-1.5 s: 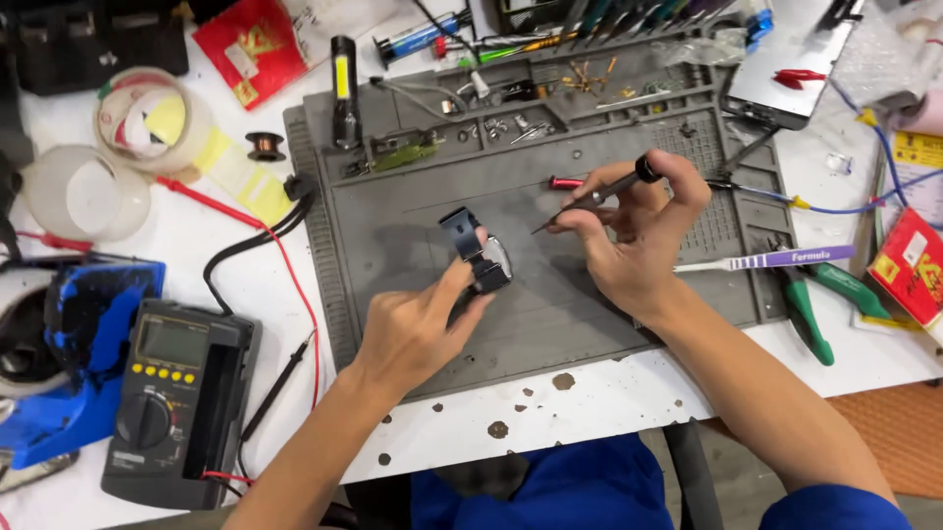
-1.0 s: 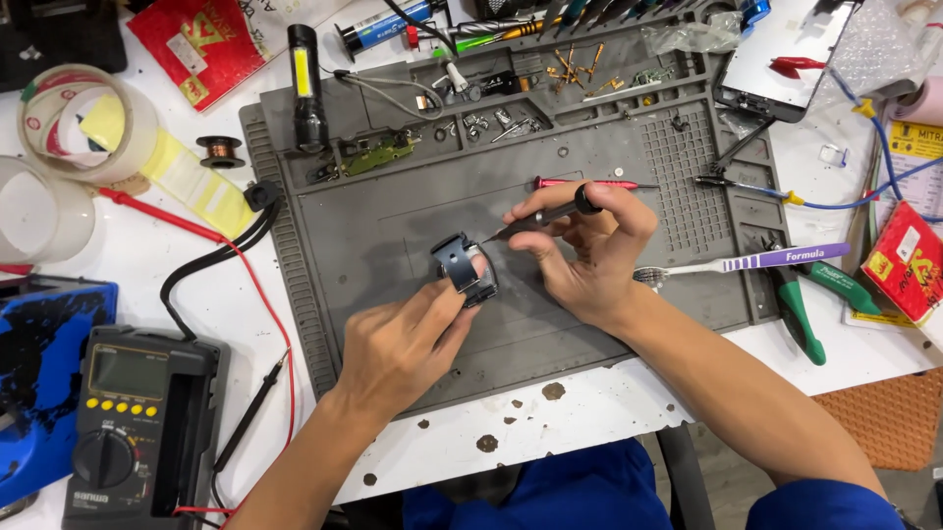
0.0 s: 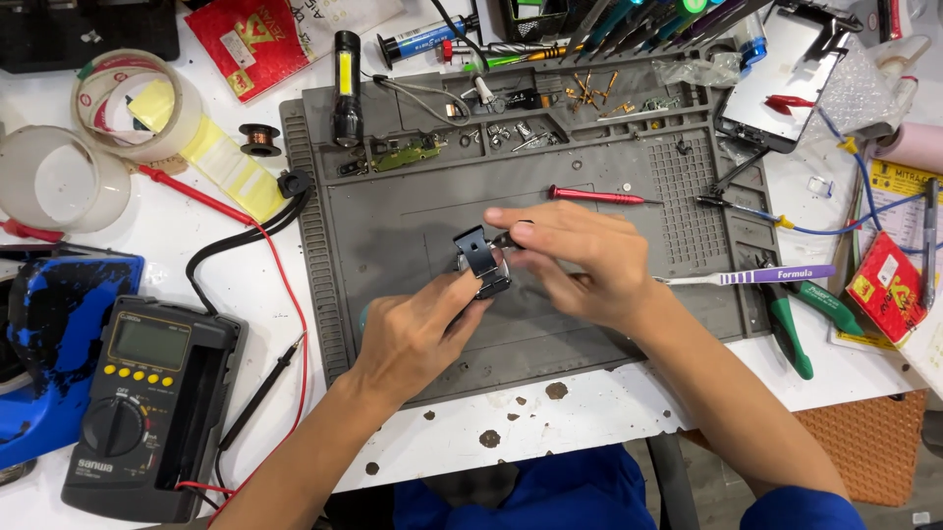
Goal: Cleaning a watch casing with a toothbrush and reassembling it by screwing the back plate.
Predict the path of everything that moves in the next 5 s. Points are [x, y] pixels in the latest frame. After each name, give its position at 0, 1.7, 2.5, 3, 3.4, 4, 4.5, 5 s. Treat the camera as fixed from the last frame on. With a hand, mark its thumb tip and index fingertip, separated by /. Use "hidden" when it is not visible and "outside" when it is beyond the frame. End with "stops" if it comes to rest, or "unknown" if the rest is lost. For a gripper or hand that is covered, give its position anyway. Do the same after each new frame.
dark metal wristwatch: [483, 262] hidden [446, 264] [487, 263] stops
black precision screwdriver: [508, 238] hidden hidden [604, 235] [572, 243] [550, 266] [551, 281] [555, 281]
right hand: [503, 245]/[508, 238] [546, 210]/[570, 184] [542, 203]/[554, 148] [561, 251]/[650, 207] [545, 256]/[620, 205] [534, 276]/[573, 241] [562, 283]/[580, 280] [550, 287]/[590, 278]

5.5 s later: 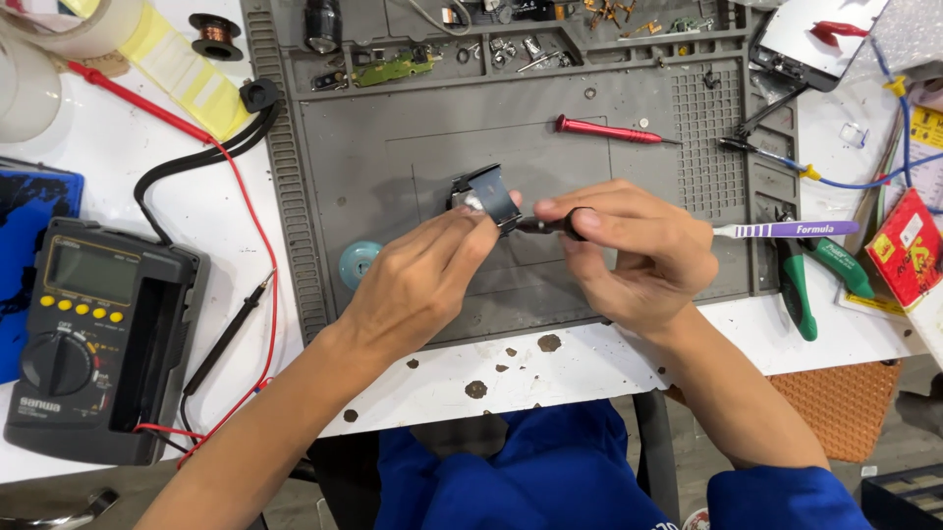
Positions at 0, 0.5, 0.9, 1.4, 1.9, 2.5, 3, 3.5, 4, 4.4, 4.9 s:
black precision screwdriver: [551, 225] [548, 221] [541, 219] [538, 222] [553, 221] [551, 216] [551, 228] [598, 222] [592, 227] [553, 218] [546, 218]
left hand: [458, 227]/[491, 224] [440, 238]/[492, 221] [466, 240]/[488, 202] [465, 235]/[487, 201] [448, 220]/[487, 205] [463, 216]/[491, 195] [455, 213]/[490, 205] [448, 214]/[482, 203] [446, 211]/[481, 209] [444, 216]/[488, 201] [454, 227]/[495, 194]
right hand: [564, 227]/[582, 221] [546, 231]/[574, 216] [534, 224]/[565, 208] [539, 235]/[566, 218] [551, 231]/[586, 217] [531, 229]/[576, 216] [532, 232]/[562, 227] [649, 212]/[580, 222] [617, 247]/[582, 218] [562, 230]/[580, 212] [532, 231]/[571, 212]

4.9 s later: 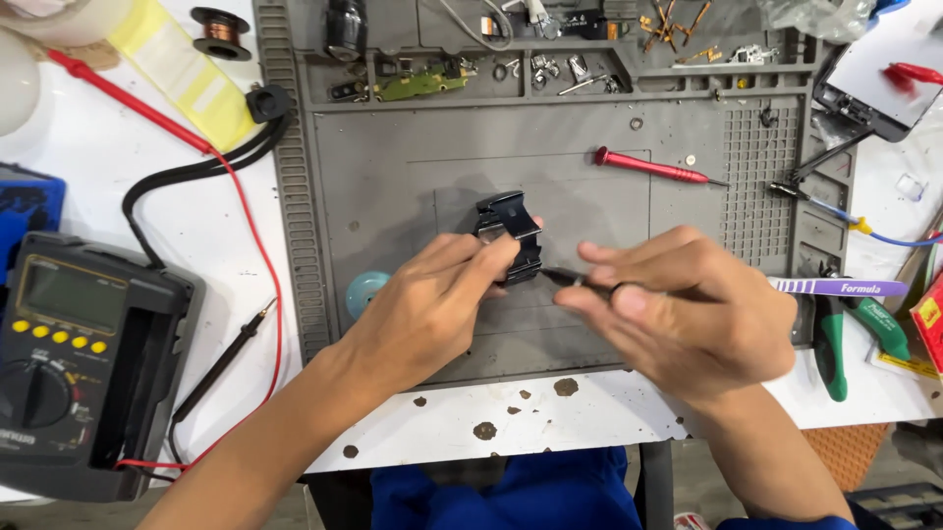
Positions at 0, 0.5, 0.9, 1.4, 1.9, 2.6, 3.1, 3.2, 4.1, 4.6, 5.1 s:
dark metal wristwatch: [510, 236] [509, 235] [510, 239] [513, 236] [518, 233] [509, 220] [500, 217] [500, 218] [494, 250] [485, 254] [482, 255]
black precision screwdriver: [586, 283] [581, 294] [582, 278] [643, 352] [566, 306] [528, 312] [520, 305] [529, 308] [748, 255] [523, 245] [529, 237]
left hand: [474, 265]/[525, 238] [470, 266]/[526, 233] [471, 267]/[523, 246] [497, 270]/[529, 250] [486, 265]/[542, 243] [461, 274]/[527, 234] [438, 297]/[514, 231] [437, 296]/[516, 227] [510, 289]/[511, 281] [501, 300]/[518, 281] [494, 302]/[515, 281]
right hand: [567, 291]/[620, 286] [572, 301]/[625, 306] [575, 293]/[621, 285] [593, 344]/[755, 391] [530, 314]/[620, 320] [538, 314]/[562, 321] [540, 312]/[561, 303] [541, 301]/[564, 301] [814, 276]/[826, 256] [533, 250]/[583, 231] [543, 238]/[602, 226]

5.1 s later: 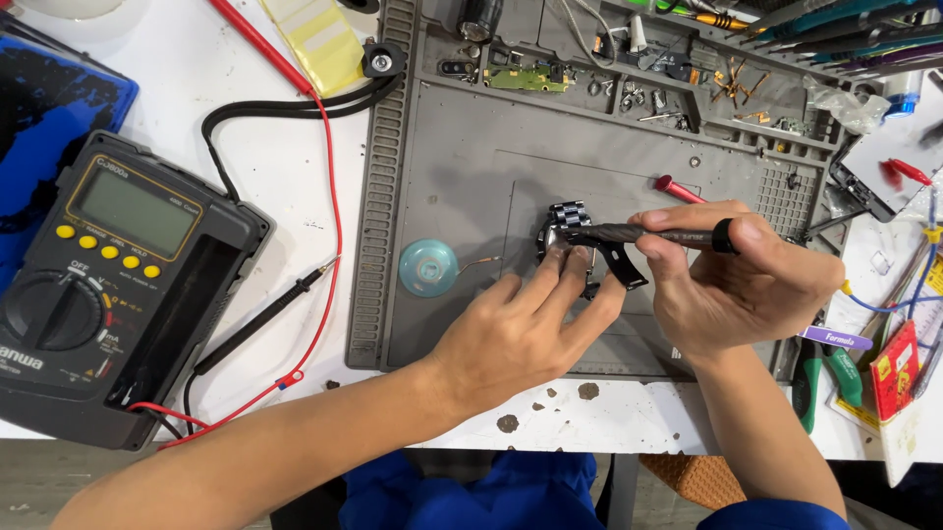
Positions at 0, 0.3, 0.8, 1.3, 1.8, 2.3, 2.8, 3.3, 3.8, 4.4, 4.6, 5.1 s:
dark metal wristwatch: [581, 246] [575, 245] [578, 245] [580, 244] [580, 248] [589, 248] [590, 245] [592, 244] [590, 244] [600, 246] [604, 246] [594, 251]
black precision screwdriver: [651, 234] [631, 241] [621, 227] [629, 219] [618, 224] [804, 313] [738, 275] [729, 272] [719, 271] [702, 304] [704, 309] [714, 303]
left hand: [587, 290]/[608, 274] [585, 292]/[610, 276] [586, 293]/[609, 274] [596, 297]/[612, 278] [600, 298]/[617, 274] [581, 282]/[590, 261] [580, 276]/[590, 258] [581, 275]/[594, 255] [578, 275]/[593, 253] [595, 267]/[603, 264] [595, 268]/[603, 262] [584, 279]/[598, 258]
right hand: [653, 238]/[746, 232] [634, 250]/[716, 242] [633, 229]/[680, 217] [638, 226]/[693, 206] [616, 224]/[676, 217] [744, 316]/[925, 327] [695, 284]/[844, 271] [689, 283]/[823, 266] [677, 281]/[820, 264] [684, 322]/[738, 329] [664, 334]/[741, 331] [656, 297]/[784, 299]

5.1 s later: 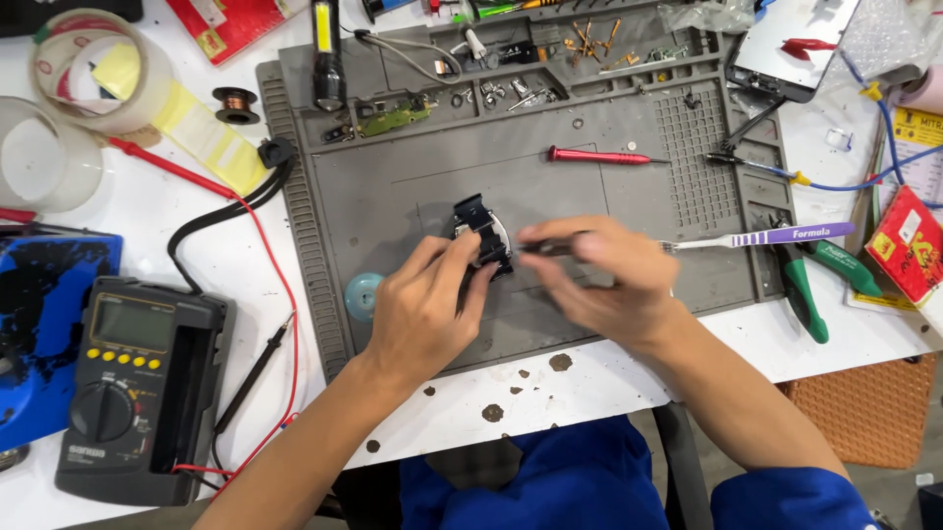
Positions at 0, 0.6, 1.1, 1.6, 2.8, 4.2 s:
black precision screwdriver: [553, 247] [667, 71] [736, 18] outside outside hidden
red precision screwdriver: [606, 156] [606, 156] [606, 156] [606, 156] [606, 156] [605, 10]
left hand: [487, 263]/[483, 241] [482, 270]/[481, 257] [486, 275]/[485, 268] [483, 274]/[481, 268] [485, 275]/[484, 257] [485, 284]/[496, 252]
right hand: [528, 259]/[575, 225] [675, 69]/[665, 60] [725, 20]/[780, 4] outside outside [592, 26]/outside

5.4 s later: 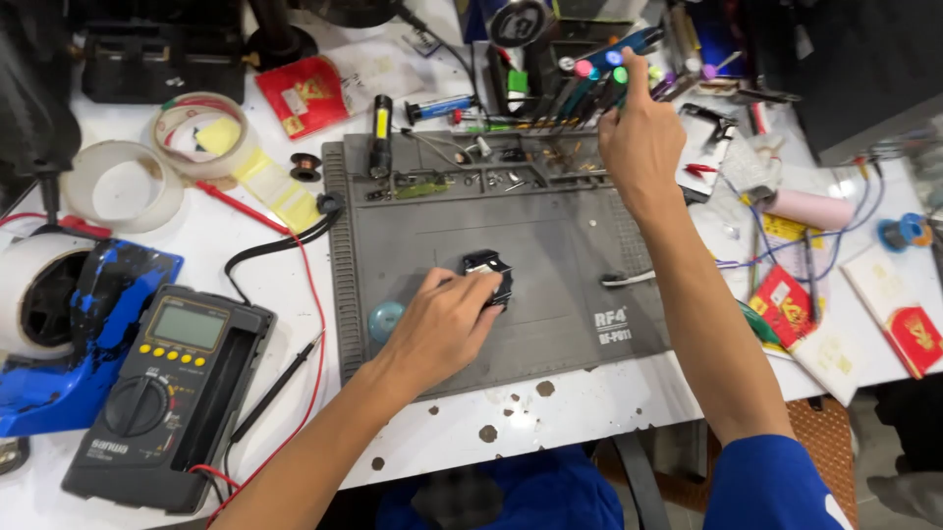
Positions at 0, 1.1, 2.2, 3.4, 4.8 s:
dark metal wristwatch: [486, 278] [476, 260] [491, 261] [508, 254] [539, 312]
left hand: [495, 304]/[499, 286] [485, 288]/[490, 260] [467, 263]/[497, 261] [458, 255]/[467, 263] [539, 339]/[529, 325]
right hand: [626, 109]/[629, 49] [617, 171]/[612, 169] unknown

